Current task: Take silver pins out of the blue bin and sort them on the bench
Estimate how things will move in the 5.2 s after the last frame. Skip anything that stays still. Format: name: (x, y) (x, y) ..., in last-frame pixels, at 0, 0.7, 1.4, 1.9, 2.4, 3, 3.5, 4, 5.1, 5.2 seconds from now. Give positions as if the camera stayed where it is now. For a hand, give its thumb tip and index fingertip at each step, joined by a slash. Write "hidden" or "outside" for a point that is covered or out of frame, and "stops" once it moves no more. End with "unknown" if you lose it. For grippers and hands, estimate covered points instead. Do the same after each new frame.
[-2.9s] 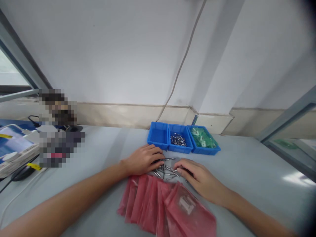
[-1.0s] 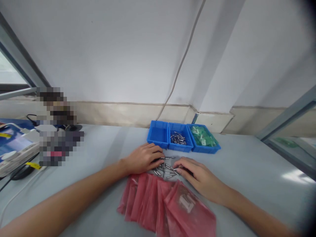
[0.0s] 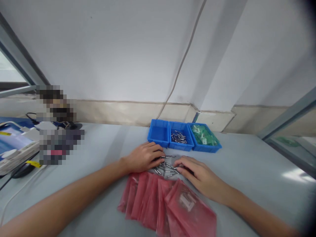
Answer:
silver pin: (176, 168) (176, 168) (178, 171) (178, 171) (188, 159) (191, 159) (188, 158) (185, 159) (184, 156) (182, 156)
right hand: (178, 167)/(174, 167) (178, 168)/(173, 167) (179, 167)/(178, 171) (179, 167)/(178, 172) (183, 159)/(183, 166) (184, 158)/(185, 162) (183, 159)/(179, 158) (185, 158)/(181, 164) (188, 155)/(182, 158) (187, 156)/(181, 157)

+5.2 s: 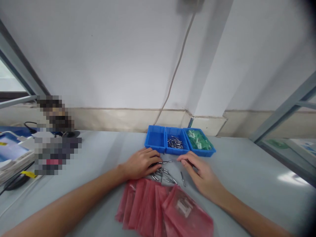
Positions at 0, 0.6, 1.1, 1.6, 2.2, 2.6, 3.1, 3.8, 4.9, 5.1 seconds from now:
silver pin: (179, 161) (178, 163) (178, 163) (177, 165) (176, 167) (176, 169) (175, 170) (173, 173) stops
right hand: (183, 161)/(178, 163) (183, 162)/(176, 161) (183, 161)/(176, 162) (181, 163)/(175, 164) (179, 165)/(174, 168) (179, 166)/(174, 169) (178, 167)/(173, 170) stops

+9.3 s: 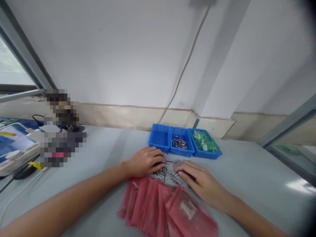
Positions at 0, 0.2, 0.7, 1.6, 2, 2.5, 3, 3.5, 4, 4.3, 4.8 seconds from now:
silver pin: (176, 174) (176, 174) (176, 175) (187, 162) (184, 165) (184, 163) stops
right hand: (180, 172)/(175, 174) (180, 172)/(175, 174) (180, 171)/(175, 174) (188, 160)/(184, 164) (183, 166)/(188, 170) (184, 163)/(182, 169) (184, 163)/(185, 165) (184, 164)/(182, 167) stops

